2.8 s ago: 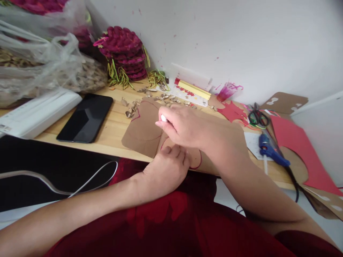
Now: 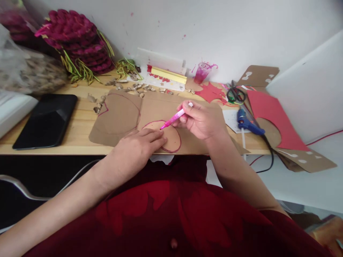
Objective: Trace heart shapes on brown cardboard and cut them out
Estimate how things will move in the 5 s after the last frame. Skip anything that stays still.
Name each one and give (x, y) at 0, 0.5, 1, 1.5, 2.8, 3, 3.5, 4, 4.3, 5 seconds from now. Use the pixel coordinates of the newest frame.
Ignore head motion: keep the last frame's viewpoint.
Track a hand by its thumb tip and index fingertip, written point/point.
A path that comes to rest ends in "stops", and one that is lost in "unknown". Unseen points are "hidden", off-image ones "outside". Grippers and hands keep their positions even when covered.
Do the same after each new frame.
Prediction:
pink and white marker: (176, 116) (177, 117) (177, 117) (176, 117) (163, 112) (170, 110) (164, 117) (161, 116) (160, 115) (159, 118)
left hand: (154, 145)/(166, 140) (153, 144)/(166, 140) (154, 144)/(167, 142) (154, 145)/(167, 143) (155, 150)/(166, 141) (152, 150)/(166, 142) (152, 150)/(167, 140) (153, 149)/(167, 141) (155, 150)/(167, 140) (146, 149)/(164, 142)
right hand: (182, 101)/(180, 111) (183, 101)/(181, 111) (183, 102)/(181, 111) (183, 101)/(181, 112) (164, 94)/(169, 105) (176, 91)/(178, 106) (170, 97)/(171, 114) (165, 98)/(167, 112) (164, 96)/(166, 110) (163, 99)/(165, 113)

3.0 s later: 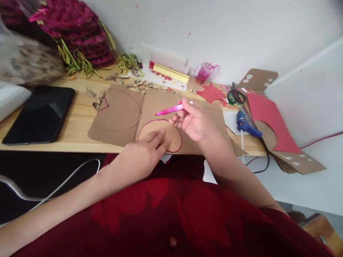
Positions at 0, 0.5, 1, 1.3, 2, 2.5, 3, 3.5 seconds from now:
pink and white marker: (173, 109) (168, 116) (164, 115) (163, 114) (162, 117) (163, 116) (181, 141) (162, 151)
left hand: (153, 149)/(167, 141) (153, 149)/(168, 139) (154, 148)/(168, 140) (156, 149)/(168, 140) (147, 148)/(165, 141) (147, 147)/(164, 142) (153, 141)/(152, 148) (150, 140)/(151, 149)
right hand: (181, 90)/(181, 105) (175, 96)/(175, 113) (170, 96)/(171, 111) (169, 95)/(170, 109) (167, 98)/(169, 112) (168, 98)/(171, 112) (183, 136)/(182, 138) (163, 154)/(160, 154)

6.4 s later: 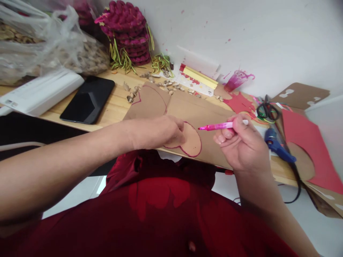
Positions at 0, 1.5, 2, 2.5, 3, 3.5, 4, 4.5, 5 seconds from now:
pink and white marker: (223, 126) (170, 131) (159, 134) (150, 128) (152, 131) (152, 130) (153, 128) (154, 126) (158, 118)
right hand: (237, 114)/(233, 125) (166, 128)/(171, 134) (153, 138)/(160, 143) (146, 133)/(154, 138) (147, 131)/(155, 136) (147, 130)/(155, 134) (146, 125)/(154, 130) (147, 123)/(154, 127) (151, 115)/(157, 119)

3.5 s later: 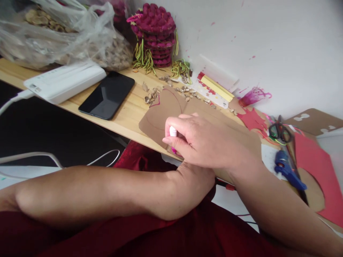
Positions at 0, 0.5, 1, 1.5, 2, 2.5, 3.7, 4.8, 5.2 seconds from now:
pink and white marker: (173, 138) (174, 135) (175, 134) (180, 126) (183, 120) (188, 118) (194, 117) (237, 145) (235, 140)
left hand: (193, 182)/(200, 174) (193, 179)/(198, 172) (195, 178)/(199, 170) (197, 173)/(200, 161) (197, 169)/(201, 155) (197, 164)/(201, 151) (197, 166)/(202, 152) (184, 154)/(202, 133) (190, 153)/(204, 133)
right hand: (167, 137)/(175, 143) (167, 131)/(174, 137) (169, 129)/(174, 135) (174, 122)/(178, 126) (177, 117)/(181, 122) (182, 113)/(185, 119) (190, 111)/(194, 117) (250, 136)/(244, 142) (251, 130)/(241, 136)

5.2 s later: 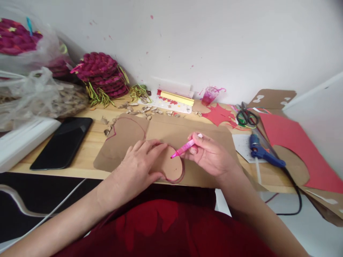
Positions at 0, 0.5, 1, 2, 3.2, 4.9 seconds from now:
pink and white marker: (186, 147) (187, 144) (195, 135) (194, 135) (195, 135) (192, 135)
heart-shaped cardboard template: (163, 161) (165, 156) (165, 133) hidden (168, 131) (166, 132)
left hand: (161, 170)/(167, 146) (164, 163)/(174, 138) (168, 120)/(174, 117) unknown
right hand: (194, 135)/(192, 141) (195, 133)/(192, 138) (201, 125)/(202, 136) (201, 126)/(201, 134) (203, 127)/(204, 134) (199, 128)/(202, 134)

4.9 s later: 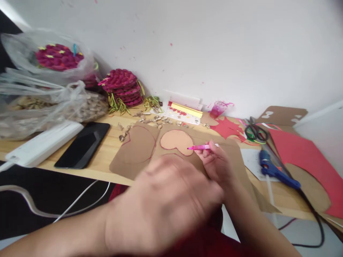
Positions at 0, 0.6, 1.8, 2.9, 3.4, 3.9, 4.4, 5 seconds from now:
pink and white marker: (202, 147) (203, 153) (202, 154) (216, 135) (216, 130) (214, 127) (213, 129) (209, 128)
right hand: (210, 141)/(213, 146) (211, 146)/(211, 152) (211, 147)/(209, 151) (224, 127)/(224, 137) (227, 120)/(226, 132) (224, 117)/(222, 127) (224, 120)/(222, 131) (221, 118)/(220, 130)

